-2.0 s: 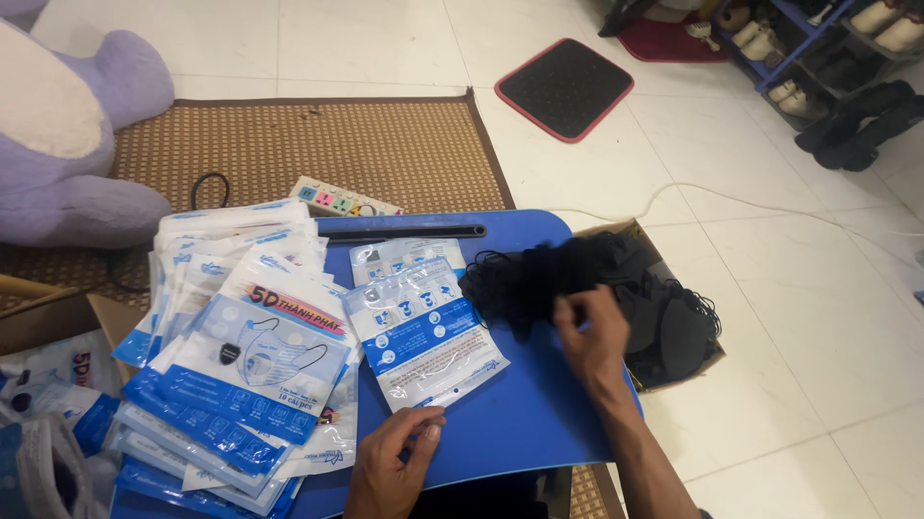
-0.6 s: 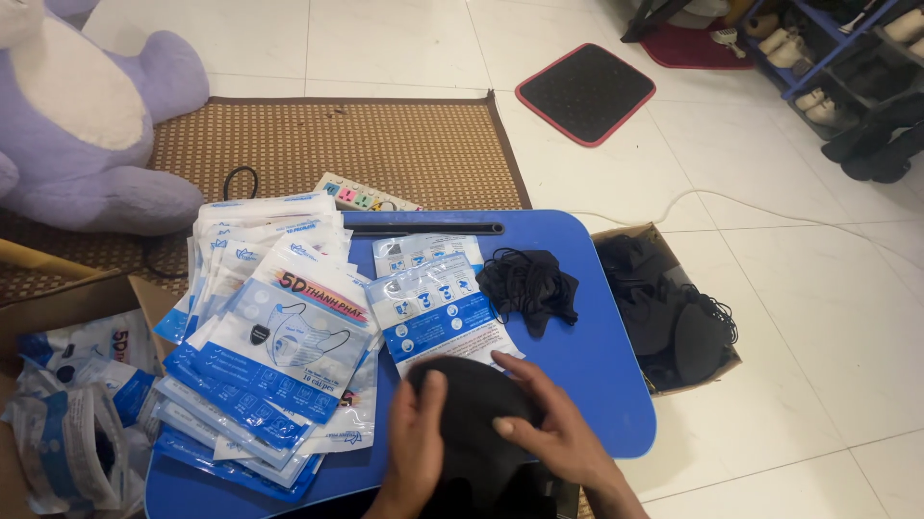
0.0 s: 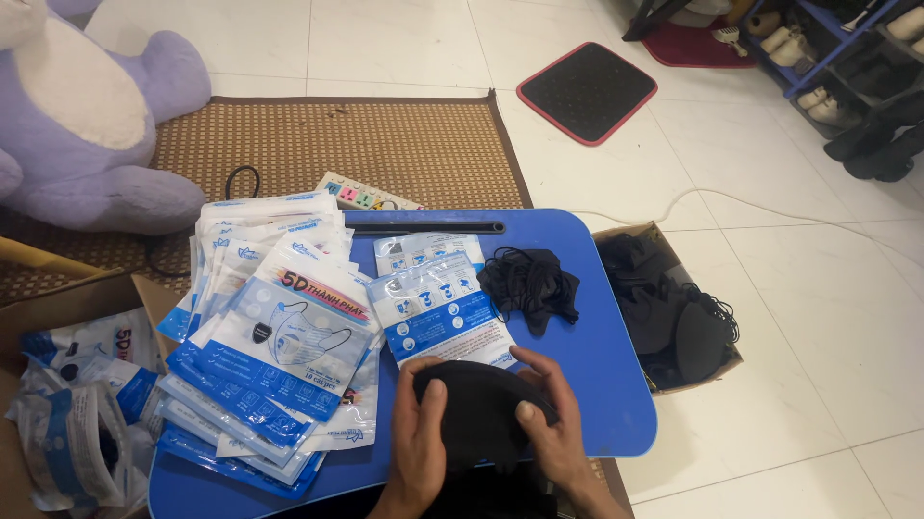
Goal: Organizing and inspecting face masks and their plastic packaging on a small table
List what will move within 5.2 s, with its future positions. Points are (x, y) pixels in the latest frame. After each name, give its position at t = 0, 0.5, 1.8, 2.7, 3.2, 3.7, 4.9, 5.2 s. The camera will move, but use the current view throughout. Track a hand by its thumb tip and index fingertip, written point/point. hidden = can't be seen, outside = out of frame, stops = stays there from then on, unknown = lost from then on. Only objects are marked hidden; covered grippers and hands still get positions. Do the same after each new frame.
stack of black face masks: (479, 411) (477, 414) (435, 383) (445, 395) stops
pile of black face masks: (530, 285) (530, 285) (530, 285) (522, 301) (547, 274) (535, 290) stops
black face mask: hidden hidden hidden hidden hidden (576, 263) (630, 232) (683, 214)
left hand: (435, 382)/(444, 363) (457, 392)/(453, 374) (418, 386)/(423, 381) (420, 400)/(425, 396) (422, 397)/(437, 407) (423, 400)/(433, 405) (430, 401)/(436, 422) (431, 401)/(436, 427)
right hand: (522, 403)/(509, 352) (509, 388)/(495, 369) (481, 432)/(468, 389) (537, 309)/(546, 283) (558, 290)/(567, 253) (551, 337)/(550, 317) (661, 252)/(650, 263) (705, 251)/(694, 269)

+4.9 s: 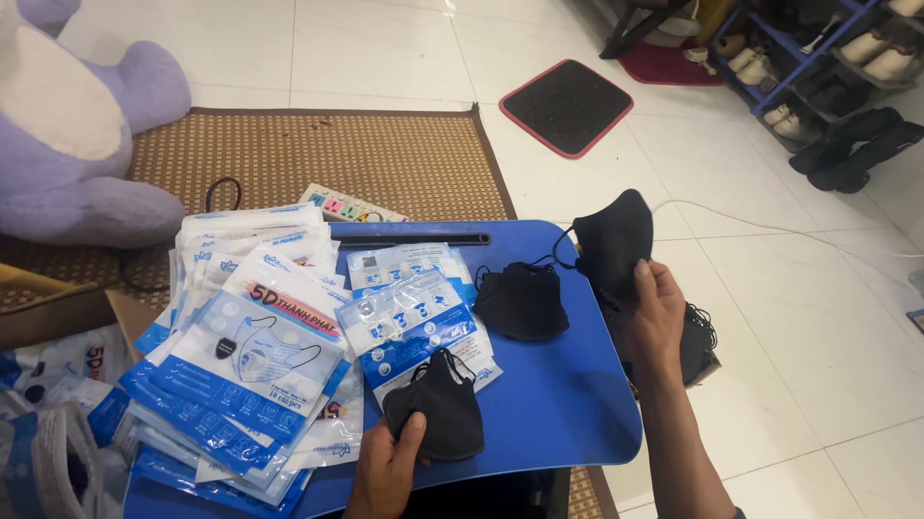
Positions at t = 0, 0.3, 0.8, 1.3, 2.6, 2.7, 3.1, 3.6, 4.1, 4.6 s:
pile of black face masks: (521, 303) (521, 303) (521, 303) (521, 303) (520, 287) (520, 286) stops
black face mask: (612, 245) (662, 228) (433, 401) (431, 411) hidden hidden hidden hidden hidden hidden
left hand: (419, 418)/(424, 439) (420, 418)/(425, 444) (406, 412)/(415, 445) (385, 414)/(395, 451) (415, 412)/(431, 414) (415, 413)/(432, 414) (415, 413)/(433, 418) stops
right hand: (642, 265)/(632, 275) (683, 263)/(674, 281) (443, 438)/(449, 435) (435, 468)/(439, 464) (507, 322)/(510, 288) (505, 319)/(511, 287) (514, 308)/(510, 282) (529, 307)/(516, 296) (525, 302)/(531, 286) (519, 302)/(518, 279)

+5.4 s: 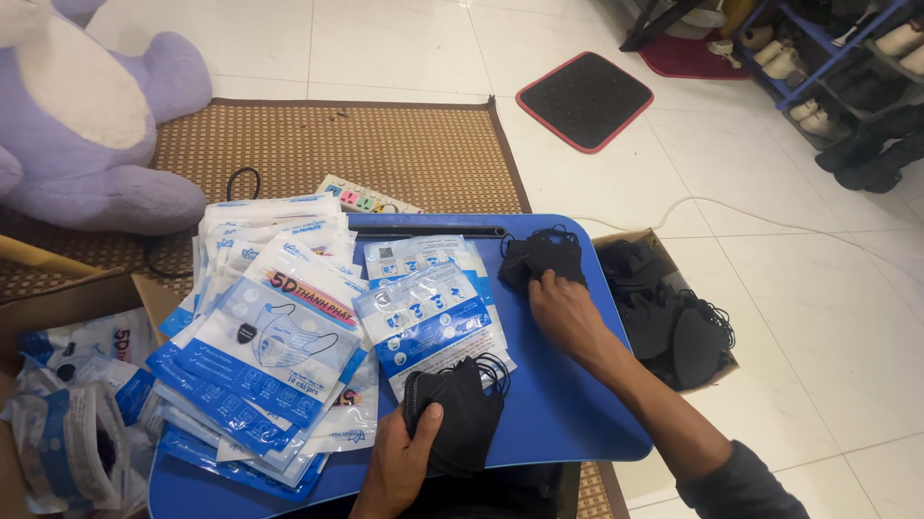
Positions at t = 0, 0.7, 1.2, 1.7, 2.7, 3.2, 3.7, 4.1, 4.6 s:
pile of black face masks: (540, 262) (534, 269) (525, 284) (525, 285) (524, 280) (526, 282) stops
right hand: (551, 294)/(543, 298) (546, 295)/(547, 292) (529, 302)/(533, 306) (535, 297)/(543, 308) (521, 310)/(522, 301) (543, 298)/(535, 273) (505, 304)/(519, 287) (523, 300)/(526, 298) (544, 291)/(550, 290)

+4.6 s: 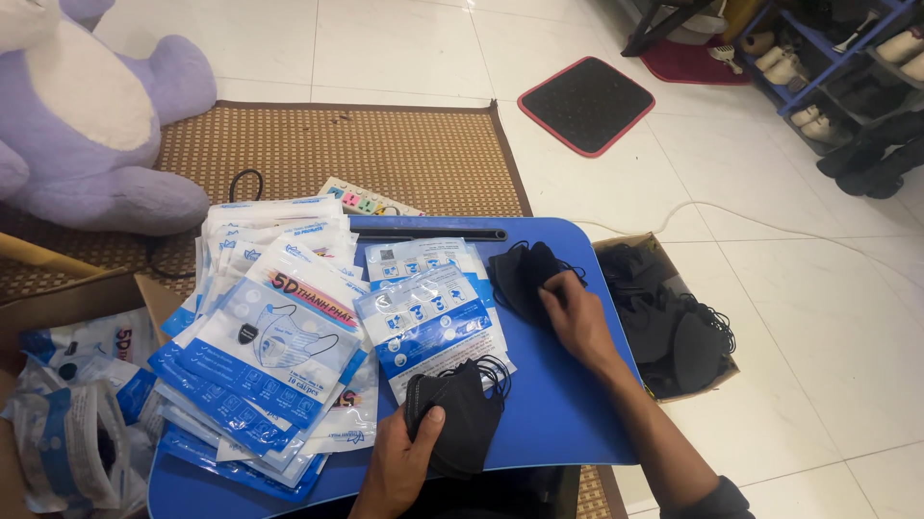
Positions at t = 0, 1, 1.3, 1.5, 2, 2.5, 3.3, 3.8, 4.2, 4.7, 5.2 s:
stack of black face masks: (458, 420) (458, 419) (456, 420) (456, 420) (456, 419) (456, 418) (456, 419) (456, 417) (455, 388) (464, 341) (456, 375)
pile of black face masks: (530, 280) (520, 277) (519, 277) (519, 275) (518, 276) (522, 277) (521, 274) (516, 263) stops
small bunch of black face masks: hidden hidden hidden hidden hidden hidden (539, 272) (648, 228) (559, 284) (473, 334) hidden
left hand: (438, 409)/(445, 415) (438, 409)/(443, 422) (438, 408)/(442, 423) (437, 409)/(444, 417) (437, 409)/(442, 422) (437, 410)/(439, 428) (440, 409)/(444, 421) (436, 408)/(440, 407) (439, 378)/(443, 360) (463, 353)/(439, 310) (432, 358)/(454, 326)
right hand: (543, 294)/(549, 293) (522, 288)/(510, 262) (506, 295)/(520, 284) (498, 304)/(522, 282) (521, 289)/(519, 270) (517, 314)/(519, 273) (546, 297)/(524, 262) (665, 240)/(684, 217) (585, 300)/(591, 283) (463, 402)/(461, 361) (468, 436)/(455, 402)

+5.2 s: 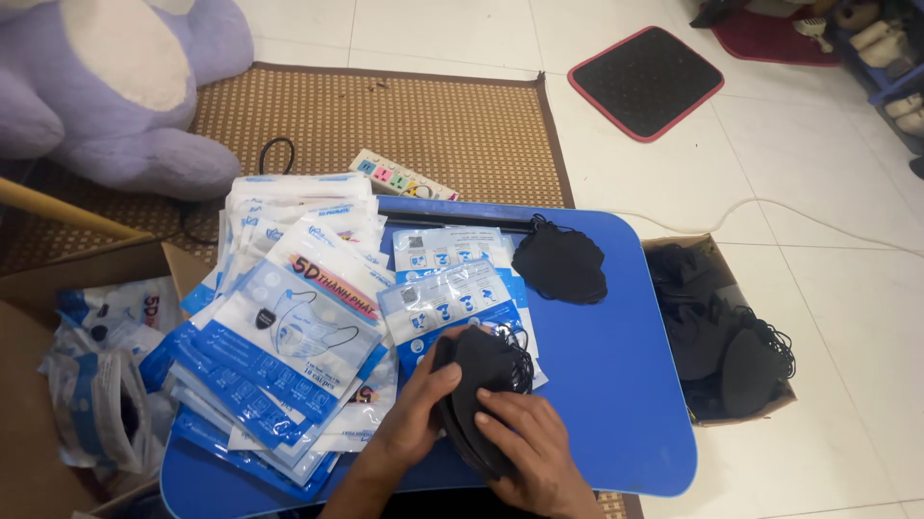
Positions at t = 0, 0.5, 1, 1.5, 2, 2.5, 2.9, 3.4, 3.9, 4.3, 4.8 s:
stack of black face masks: (481, 386) (487, 397) (497, 372) (476, 379) (473, 392) (474, 390) (480, 393) stops
left hand: (457, 368)/(483, 330) (462, 359)/(486, 346) (473, 392)/(494, 339) (485, 409)/(466, 336) (483, 427)/(474, 350) (478, 426)/(465, 354) (493, 433)/(466, 349) (474, 414)/(465, 349) (463, 406)/(463, 353) (474, 411)/(469, 351) (448, 402)/(469, 356)
right hand: (489, 454)/(477, 416) (480, 441)/(481, 399) (497, 404)/(510, 371) (491, 412)/(492, 362) (482, 415)/(488, 363) (495, 398)/(490, 389) (490, 397)/(493, 387) (487, 403)/(487, 374) (493, 392)/(495, 366) (492, 401)/(494, 361) (490, 397)/(487, 362)

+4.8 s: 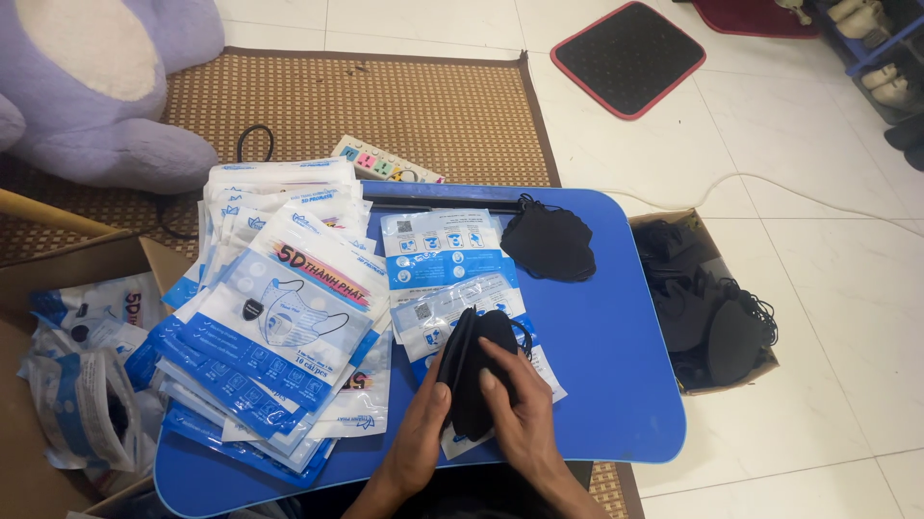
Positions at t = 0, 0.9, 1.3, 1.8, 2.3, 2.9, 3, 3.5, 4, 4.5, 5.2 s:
stack of black face masks: (478, 369) (481, 367) (480, 366) (478, 369) (479, 367) (483, 368) (483, 368) (482, 369) (486, 368) (487, 372) (470, 348)
left hand: (444, 381)/(463, 336) (461, 388)/(464, 330) (480, 395)/(462, 329) (443, 384)/(459, 333) (475, 392)/(459, 329) (460, 387)/(457, 331) (468, 392)/(459, 331) (447, 381)/(458, 328) (475, 391)/(464, 332) (498, 421)/(462, 335) (455, 374)/(441, 343)
right hand: (486, 375)/(481, 341) (482, 380)/(482, 363) (484, 382)/(490, 370) (488, 373)/(479, 343) (481, 380)/(482, 351) (487, 374)/(478, 344) (482, 379)/(480, 348) (485, 376)/(484, 348) (486, 381)/(520, 321) (506, 394)/(516, 321) (506, 416)/(474, 364)

